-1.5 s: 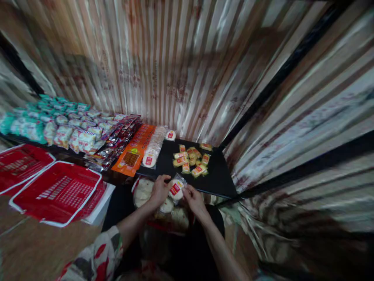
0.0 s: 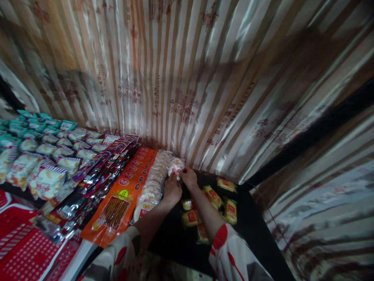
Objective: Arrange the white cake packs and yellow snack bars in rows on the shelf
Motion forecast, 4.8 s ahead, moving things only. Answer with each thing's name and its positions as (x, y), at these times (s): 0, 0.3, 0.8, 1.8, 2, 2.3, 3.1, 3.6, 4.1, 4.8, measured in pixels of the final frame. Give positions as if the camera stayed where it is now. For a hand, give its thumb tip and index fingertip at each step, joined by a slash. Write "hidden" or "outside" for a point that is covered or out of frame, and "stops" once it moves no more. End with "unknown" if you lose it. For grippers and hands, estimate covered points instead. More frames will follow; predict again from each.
white cake pack with red label: hidden hidden hidden outside outside outside outside (181, 201) (176, 177) (173, 177)
left hand: (177, 184)/(177, 174) (177, 187)/(178, 174) (180, 202)/(181, 192) outside outside outside (171, 277)/(173, 254) (181, 219)/(184, 209) (179, 191)/(178, 184) (177, 191)/(176, 183)
right hand: (180, 171)/(180, 170) (180, 171)/(181, 170) (185, 183)/(183, 177) outside outside outside outside (187, 201)/(185, 196) (182, 180)/(181, 180) (179, 179)/(182, 175)

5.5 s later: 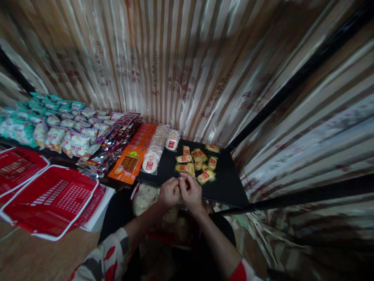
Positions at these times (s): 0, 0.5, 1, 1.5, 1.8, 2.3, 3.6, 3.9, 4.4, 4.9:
white cake pack with red label: hidden (174, 217) (172, 212) (175, 209) (177, 201) (176, 163) (171, 147) stops
left hand: (177, 185)/(183, 187) (171, 221)/(174, 215) (170, 218)/(172, 214) (173, 197)/(173, 202) (172, 193)/(175, 186) (172, 171)/(170, 156) (173, 163)/(173, 151) (172, 164)/(174, 153) (180, 214)/(186, 212) (174, 218)/(177, 220)
right hand: (183, 179)/(180, 174) (179, 221)/(174, 212) (182, 224)/(176, 208) (182, 211)/(180, 206) (185, 202)/(183, 195) (182, 164)/(181, 163) (177, 148)/(177, 149) (178, 148)/(179, 145) (186, 204)/(182, 202) (184, 226)/(178, 219)

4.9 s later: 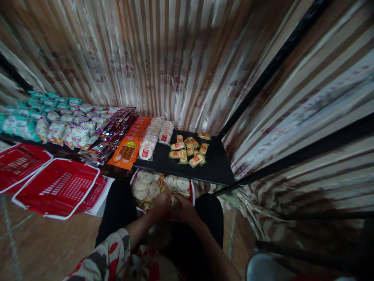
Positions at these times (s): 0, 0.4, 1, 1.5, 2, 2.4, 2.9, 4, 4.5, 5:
white cake pack with red label: (174, 201) (171, 195) (171, 187) (168, 164) (165, 140) stops
left hand: (169, 196)/(171, 198) (166, 188)/(167, 187) (167, 181)/(167, 179) (161, 161)/(162, 159) (164, 156)/(166, 150) (163, 156)/(166, 151) (166, 153)/(168, 146) (175, 197)/(178, 202) (175, 201)/(178, 203) (174, 194)/(176, 188)
right hand: (178, 202)/(172, 197) (172, 204)/(170, 192) (175, 184)/(175, 179) (172, 161)/(172, 162) (171, 139)/(170, 140) (169, 140)/(170, 143) (168, 140)/(171, 141) (184, 191)/(182, 182) (184, 188)/(182, 188) (182, 190)/(180, 191)

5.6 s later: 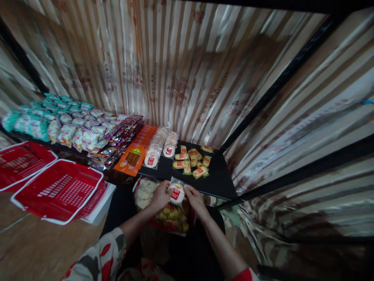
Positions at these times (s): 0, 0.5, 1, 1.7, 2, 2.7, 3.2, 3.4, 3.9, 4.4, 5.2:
white cake pack with red label: (176, 193) (173, 168) (167, 157) (168, 155) (167, 154) (168, 154) (168, 154) (168, 154) (168, 154) (168, 154) hidden
white cake pack with red label: hidden hidden hidden hidden hidden (173, 192) (174, 196) (174, 197) (175, 197) (173, 190) (168, 159)
left hand: (171, 189)/(172, 187) (166, 174)/(168, 166) (165, 172)/(167, 165) (168, 169)/(171, 162) (167, 169)/(170, 162) unknown
right hand: (183, 185)/(181, 189) (176, 171)/(176, 173) (173, 159)/(173, 160) (173, 156)/(175, 154) (173, 155)/(174, 153) (181, 194)/(177, 189) (175, 205)/(174, 195) (174, 206)/(172, 198) (176, 206)/(174, 200) (177, 189)/(175, 188) (173, 159)/(174, 154)

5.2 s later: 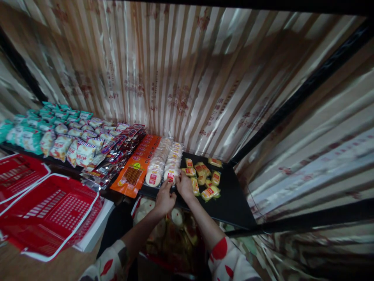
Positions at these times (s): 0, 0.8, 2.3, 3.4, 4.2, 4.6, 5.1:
white cake pack with red label: hidden hidden hidden (181, 254) (173, 188) (170, 182) (171, 180)
left hand: (172, 194)/(174, 182) (170, 194)/(173, 185) (181, 230)/(183, 229) (170, 255)/(172, 254) (165, 208)/(171, 197) (166, 203)/(170, 190) (165, 200)/(171, 190)

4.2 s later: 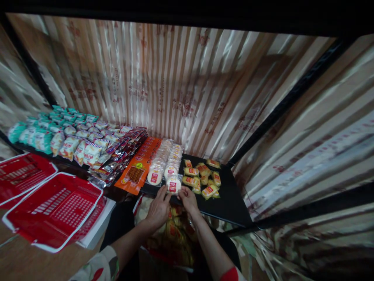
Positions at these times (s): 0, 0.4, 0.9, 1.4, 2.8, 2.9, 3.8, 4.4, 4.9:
white cake pack with red label: (174, 186) (171, 181) stops
white cake pack with red label: hidden hidden hidden hidden hidden hidden (166, 224) (157, 202) (153, 182)
left hand: (166, 205)/(172, 194) (167, 200)/(171, 189) (166, 198)/(172, 189) (151, 184)/(154, 178) (157, 231)/(163, 220) (159, 231)/(165, 225) (160, 222)/(162, 210) (149, 206)/(149, 198) (151, 193)/(155, 183)
right hand: (178, 190)/(178, 189) (176, 186)/(175, 186) (175, 185)/(177, 183) (179, 193)/(179, 189) (163, 229)/(160, 219) (164, 230)/(160, 220) (174, 220)/(170, 215) (162, 202)/(161, 202) (158, 182)/(159, 181)

